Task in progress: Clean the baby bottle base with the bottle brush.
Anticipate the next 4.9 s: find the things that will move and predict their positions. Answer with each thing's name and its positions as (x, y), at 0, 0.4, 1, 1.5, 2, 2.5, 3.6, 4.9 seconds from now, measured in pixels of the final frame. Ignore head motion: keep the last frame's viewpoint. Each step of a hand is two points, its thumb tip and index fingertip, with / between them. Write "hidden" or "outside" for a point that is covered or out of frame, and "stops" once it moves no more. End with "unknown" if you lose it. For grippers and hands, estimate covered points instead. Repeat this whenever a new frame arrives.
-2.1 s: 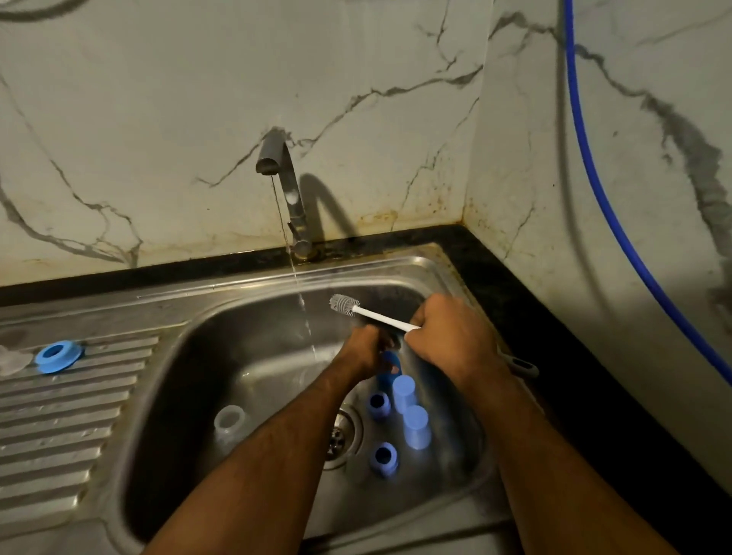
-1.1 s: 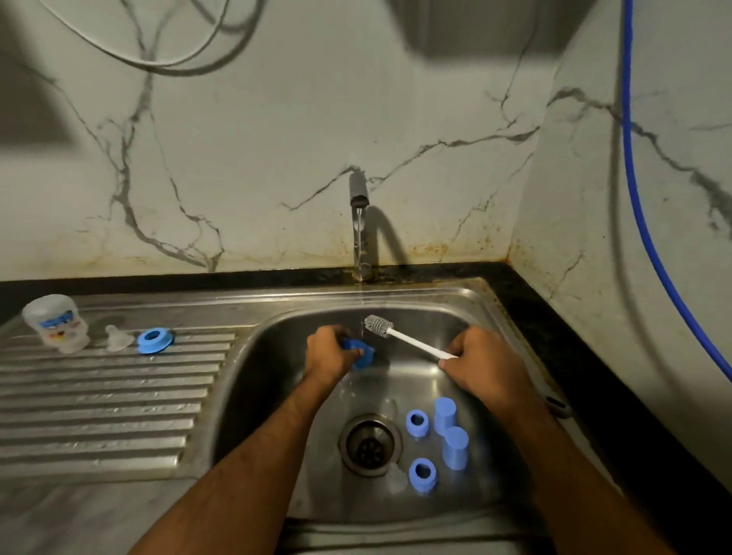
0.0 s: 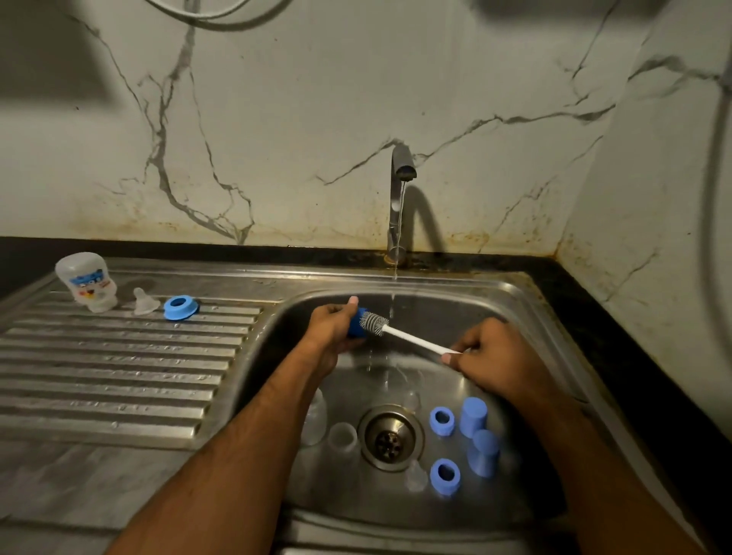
white bottle brush: (426, 343) (421, 334) (416, 338) (422, 333) (422, 329) (416, 338) (414, 341) (405, 339)
dark blue dome bottle cap: (358, 323) (369, 317) (364, 312) (369, 314) (368, 308) (366, 309) (344, 318) (346, 319)
left hand: (355, 303)/(355, 311) (372, 304)/(366, 308) (368, 299)/(363, 306) (372, 300)/(366, 309) (371, 296)/(366, 299) (370, 296)/(363, 298) (348, 319)/(342, 309) (347, 316)/(342, 309)
right hand: (442, 354)/(454, 356) (442, 339)/(451, 350) (437, 345)/(447, 352) (442, 338)/(451, 351) (442, 339)/(449, 351) (435, 347)/(444, 367) (438, 351)/(440, 370) (422, 348)/(429, 370)

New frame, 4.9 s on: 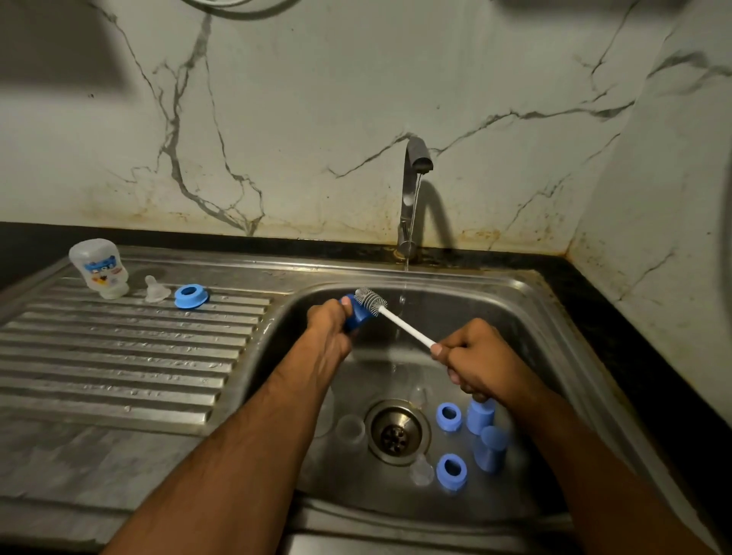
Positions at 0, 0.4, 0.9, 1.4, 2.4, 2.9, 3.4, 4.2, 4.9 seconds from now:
white bottle brush: (415, 333) (417, 328) (419, 334) (421, 330) (423, 329) (431, 323) (448, 328) (432, 326) (465, 319)
dark blue dome bottle cap: (356, 312) (364, 312) (351, 308) (353, 303) (355, 303) (374, 305) (367, 313) (372, 314) (397, 310)
left hand: (357, 309)/(351, 302) (365, 304)/(366, 303) (356, 296)/(360, 294) (362, 297)/(359, 294) (370, 305)/(367, 296) (376, 312)/(375, 299) (370, 321)/(366, 307) (370, 320)/(369, 303) (402, 314)/(391, 294)
right hand: (433, 343)/(438, 364) (436, 339)/(441, 362) (441, 343)/(440, 362) (443, 341)/(443, 359) (442, 338)/(448, 361) (449, 336)/(454, 357) (467, 338)/(475, 359) (454, 336)/(462, 356) (483, 333)/(494, 357)

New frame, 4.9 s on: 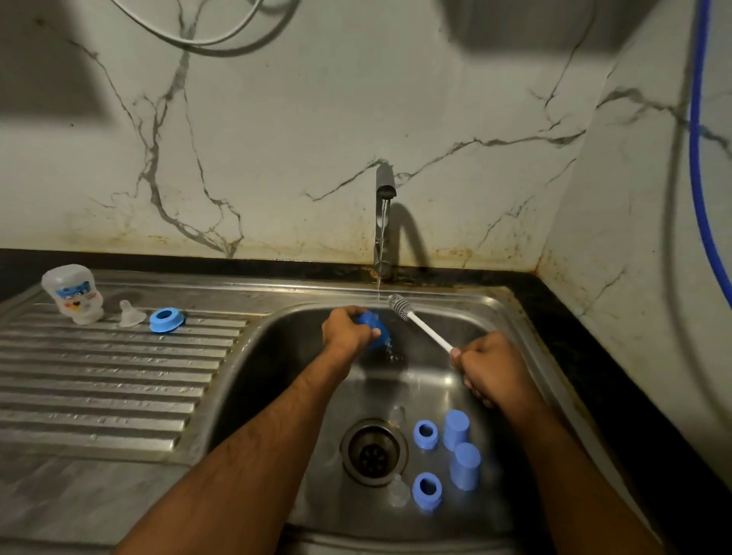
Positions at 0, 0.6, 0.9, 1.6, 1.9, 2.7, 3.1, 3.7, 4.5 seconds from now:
white bottle brush: (436, 336) (436, 339) (434, 338) (433, 340) (433, 341) (434, 342) (435, 340) (433, 340) (416, 375)
dark blue dome bottle cap: (372, 328) (381, 343) (375, 340) (376, 345) (374, 348) (372, 342) (371, 319) (375, 336) (351, 325)
left hand: (376, 333)/(366, 313) (384, 347)/(370, 336) (376, 339)/(376, 341) (380, 337)/(380, 336) (381, 358)/(369, 338) (385, 353)/(366, 333) (385, 330)/(365, 312) (388, 339)/(370, 327) (362, 329)/(344, 311)
right hand: (453, 350)/(463, 373) (450, 350)/(460, 372) (449, 351)/(461, 376) (447, 349)/(459, 372) (447, 351)/(457, 372) (448, 350)/(458, 371) (448, 350)/(461, 375) (448, 351)/(459, 374) (434, 382)/(443, 400)

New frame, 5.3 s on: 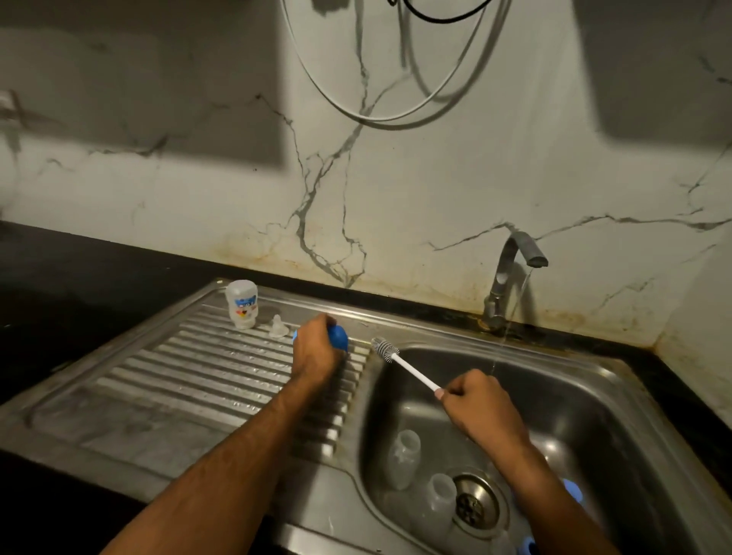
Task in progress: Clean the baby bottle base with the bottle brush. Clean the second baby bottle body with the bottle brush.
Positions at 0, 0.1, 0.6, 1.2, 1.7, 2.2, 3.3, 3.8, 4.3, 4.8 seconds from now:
white bottle brush: (423, 379) (421, 378) (418, 378) (437, 376) (492, 408) (512, 434) (532, 404) (540, 408) (547, 406) (559, 403)
small clear baby bottle: (403, 460) (403, 460) (403, 460) (403, 460) (403, 460) (397, 478) (478, 400) (486, 402) (489, 394) (480, 386)
left hand: (342, 347)/(335, 323) (341, 349)/(336, 322) (345, 346)/(338, 320) (364, 325)/(350, 295) (420, 413)/(414, 380) (420, 471)/(416, 424) (480, 392)/(459, 386) (474, 391)/(483, 397) (496, 397)/(490, 395) (482, 401)/(476, 373)
right hand: (436, 388)/(444, 407) (433, 387)/(439, 402) (430, 387)/(435, 400) (450, 388)/(456, 406) (510, 423)/(521, 450) (532, 449)/(546, 478) (550, 419)/(566, 442) (558, 422)/(572, 444) (565, 421)/(572, 448) (575, 419)/(579, 442)

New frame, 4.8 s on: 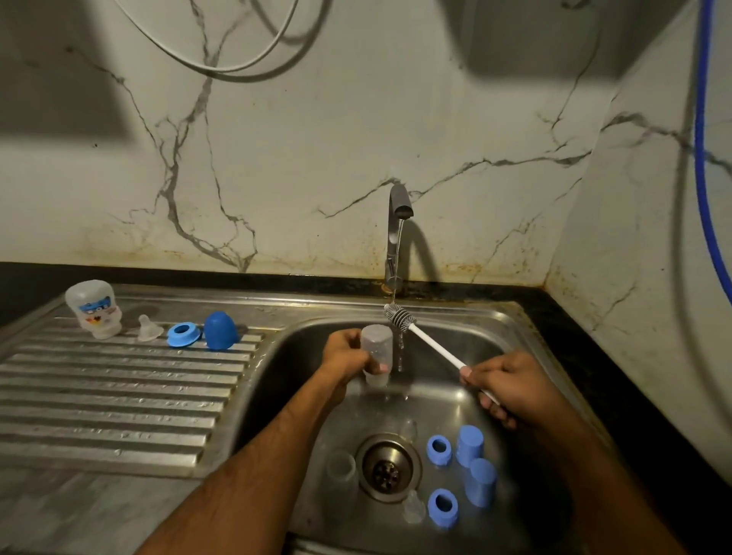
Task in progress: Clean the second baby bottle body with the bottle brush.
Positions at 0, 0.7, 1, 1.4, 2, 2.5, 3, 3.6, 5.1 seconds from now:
white bottle brush: (446, 355) (437, 377) (414, 383) (418, 361) (414, 360) (411, 367) (408, 379) (408, 362) (403, 369)
small clear baby bottle: (376, 352) (350, 338) (350, 347) (354, 339) (353, 332) (352, 335) (350, 341) (350, 332) (341, 332)
left hand: (379, 367)/(375, 339) (355, 322)/(351, 329) (361, 332)/(356, 330) (361, 318)/(358, 323) (359, 315)/(353, 320) (360, 318)/(355, 319) (360, 324)/(354, 324) (359, 316)/(352, 316) (349, 314)/(345, 316)
right hand: (461, 368)/(467, 389) (452, 389)/(469, 410) (437, 407)/(437, 395) (435, 368)/(455, 377) (429, 372)/(434, 383) (428, 378)/(435, 400) (421, 386)/(429, 405) (429, 372)/(443, 396) (431, 387)/(429, 403)

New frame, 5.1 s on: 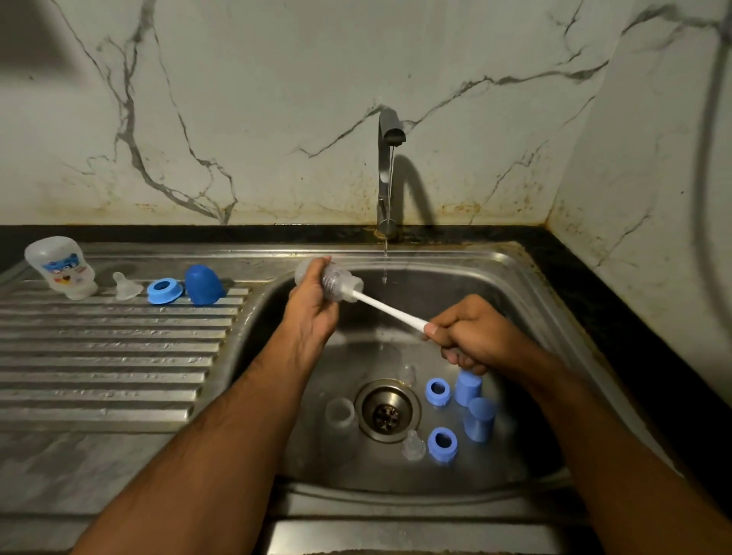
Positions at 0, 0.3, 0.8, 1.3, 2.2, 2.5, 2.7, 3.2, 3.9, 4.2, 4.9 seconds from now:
white bottle brush: (399, 315) (407, 314) (420, 315) (424, 317) (429, 319) (424, 317) (418, 320) (426, 316) (420, 320) stops
left hand: (340, 260)/(336, 263) (337, 259)/(336, 266) (329, 255)/(329, 267) (329, 259)/(321, 266) (338, 263)/(330, 273) (338, 256)/(336, 263) (346, 262)/(342, 268) (341, 256)/(334, 269) (352, 263)/(342, 273) stops
right hand: (429, 331)/(427, 347) (442, 328)/(440, 343) (451, 326)/(448, 342) (454, 327)/(457, 346) (462, 329)/(461, 348) (457, 325)/(453, 343) (449, 329)/(447, 344) (455, 327)/(453, 343) (448, 328)/(448, 343) stops

